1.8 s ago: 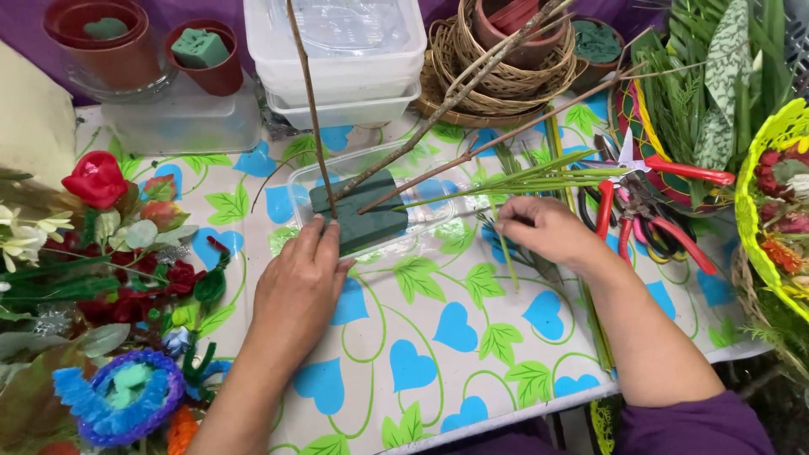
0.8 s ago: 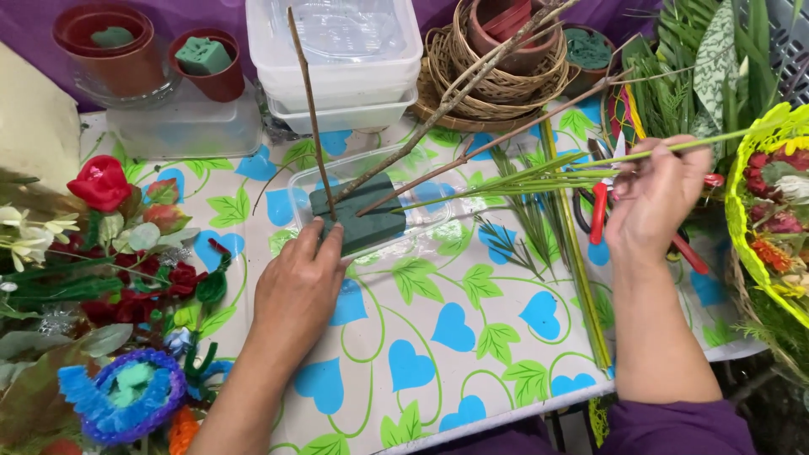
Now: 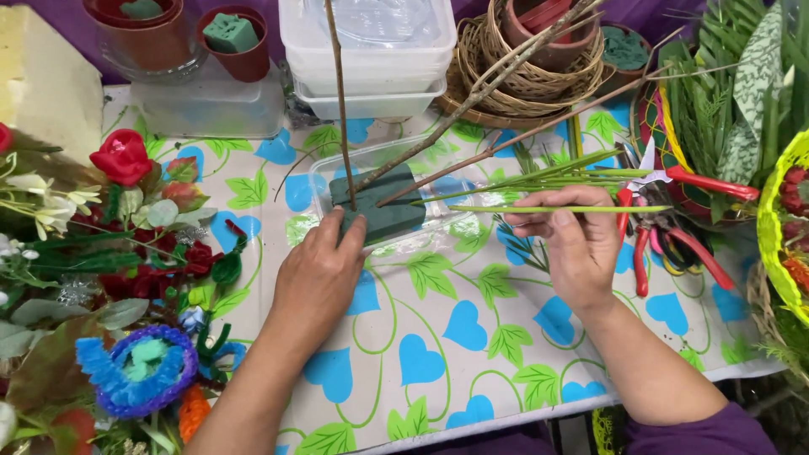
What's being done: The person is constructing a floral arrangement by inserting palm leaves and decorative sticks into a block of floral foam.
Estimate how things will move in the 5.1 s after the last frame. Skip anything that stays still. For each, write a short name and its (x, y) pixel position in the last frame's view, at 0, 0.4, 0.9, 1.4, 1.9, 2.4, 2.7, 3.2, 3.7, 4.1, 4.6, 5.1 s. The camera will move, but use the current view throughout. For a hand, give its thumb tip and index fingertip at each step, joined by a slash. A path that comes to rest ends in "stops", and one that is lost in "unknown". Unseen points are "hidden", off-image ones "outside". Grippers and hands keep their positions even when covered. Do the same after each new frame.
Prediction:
thin green stem: (559, 210) (501, 212) (501, 215) (491, 215) (487, 215) (486, 214) (483, 216) (480, 216) stops
right hand: (564, 211)/(553, 202) (504, 214)/(496, 207) (515, 212)/(498, 208) (502, 213)/(485, 207) (500, 212)/(485, 206) (498, 212)/(484, 206) (494, 215)/(482, 206) (489, 217)/(478, 208) (480, 216)/(469, 208) (485, 211)/(484, 208) (478, 211)/(480, 209) (480, 216)/(480, 203)

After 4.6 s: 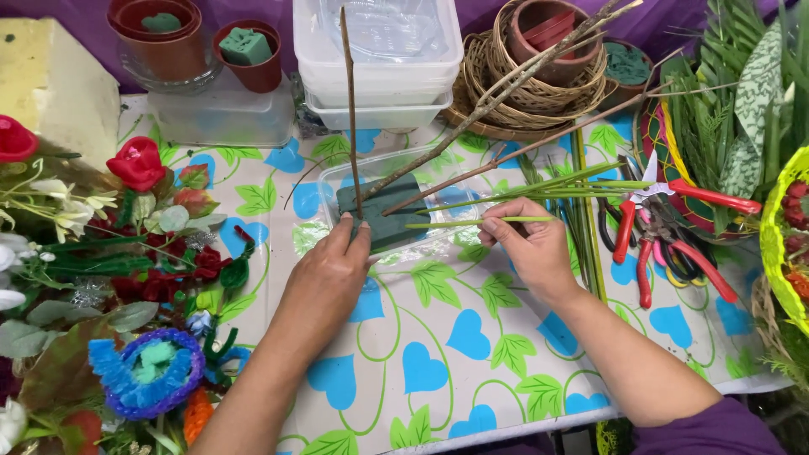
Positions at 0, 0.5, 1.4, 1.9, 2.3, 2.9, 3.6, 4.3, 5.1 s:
dark green palm leaf piece: hidden (574, 218) (574, 218) (574, 218) (574, 218) (574, 218) (574, 218) (556, 231) (533, 228)
left hand: (366, 257)/(365, 227) (372, 257)/(366, 226) (371, 254)/(365, 216) (373, 258)/(366, 213) (385, 255)/(356, 209) (382, 254)/(349, 219) (377, 251)/(345, 223) (377, 249)/(346, 222) (377, 246)/(356, 220)
right hand: (483, 220)/(485, 218) (485, 225)/(485, 212) (493, 233)/(492, 214) (493, 239)/(492, 220) (503, 244)/(496, 231) (574, 219)/(578, 215) (587, 207)/(605, 211) (569, 223)/(577, 225) (596, 207)/(609, 206)

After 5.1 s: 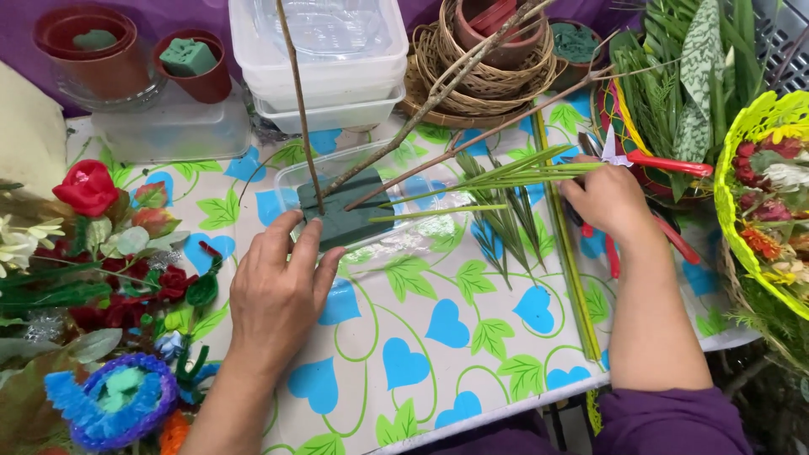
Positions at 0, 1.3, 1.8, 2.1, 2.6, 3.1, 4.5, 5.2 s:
right hand: (560, 186)/(573, 183) (544, 192)/(557, 197) (550, 195)/(559, 205) (547, 196)/(555, 206) (549, 195)/(552, 176) (555, 182)/(557, 170) (556, 132)/(554, 133) (638, 137)/(632, 131)

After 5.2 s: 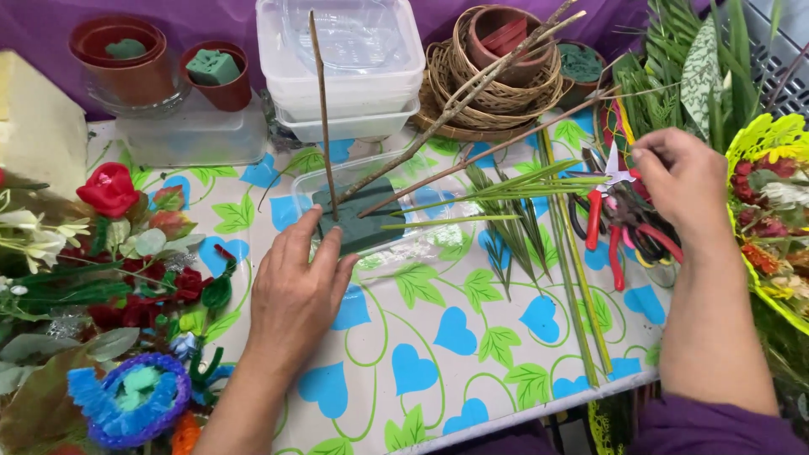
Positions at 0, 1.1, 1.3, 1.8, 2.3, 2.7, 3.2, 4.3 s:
red-handled pruning shears: (617, 178) (617, 178) (617, 178) (604, 172) (626, 144) (613, 147) (603, 148) (601, 148)
right hand: (640, 153)/(634, 148) (608, 204)/(623, 204) (622, 195)/(640, 196) (624, 189)/(614, 188) (651, 158)/(649, 157) (635, 161)/(634, 158) (627, 165)/(631, 162) (547, 200)/(582, 224)

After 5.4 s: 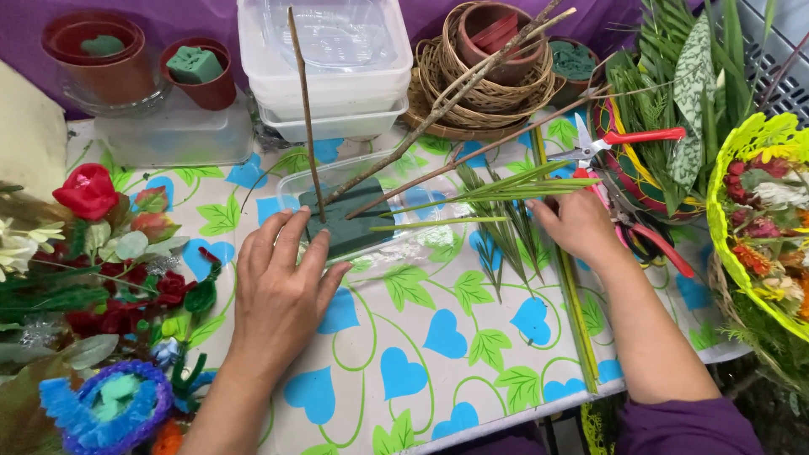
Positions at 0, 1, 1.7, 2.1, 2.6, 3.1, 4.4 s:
small dark green leaf sprig: (489, 259) (525, 256) (513, 260) stops
right hand: (532, 202)/(554, 220) (506, 247)/(508, 207) (556, 198)/(560, 176) (589, 185)/(596, 175) (626, 155)/(647, 138) (637, 146)/(659, 125) (655, 121)/(672, 118)

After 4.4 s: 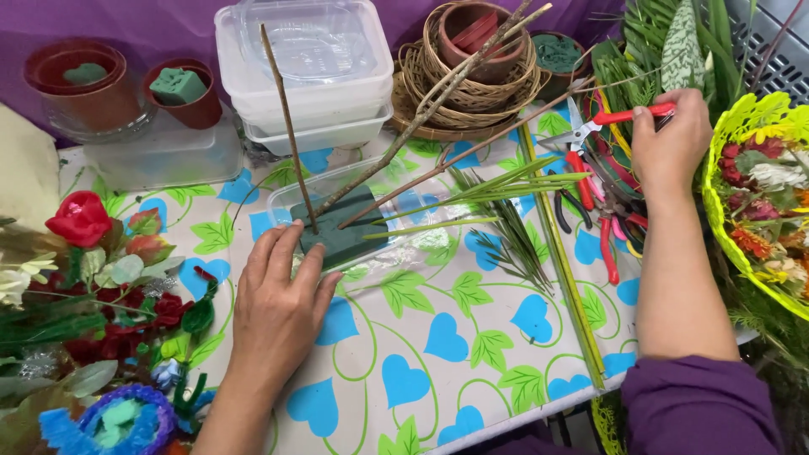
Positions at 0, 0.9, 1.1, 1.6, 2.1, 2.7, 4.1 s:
right hand: (643, 108)/(661, 105) (611, 111)/(630, 109) (642, 105)/(640, 103) (657, 89)/(646, 71) (558, 169)/(550, 160) (531, 184)/(532, 166) (524, 188)/(526, 186)

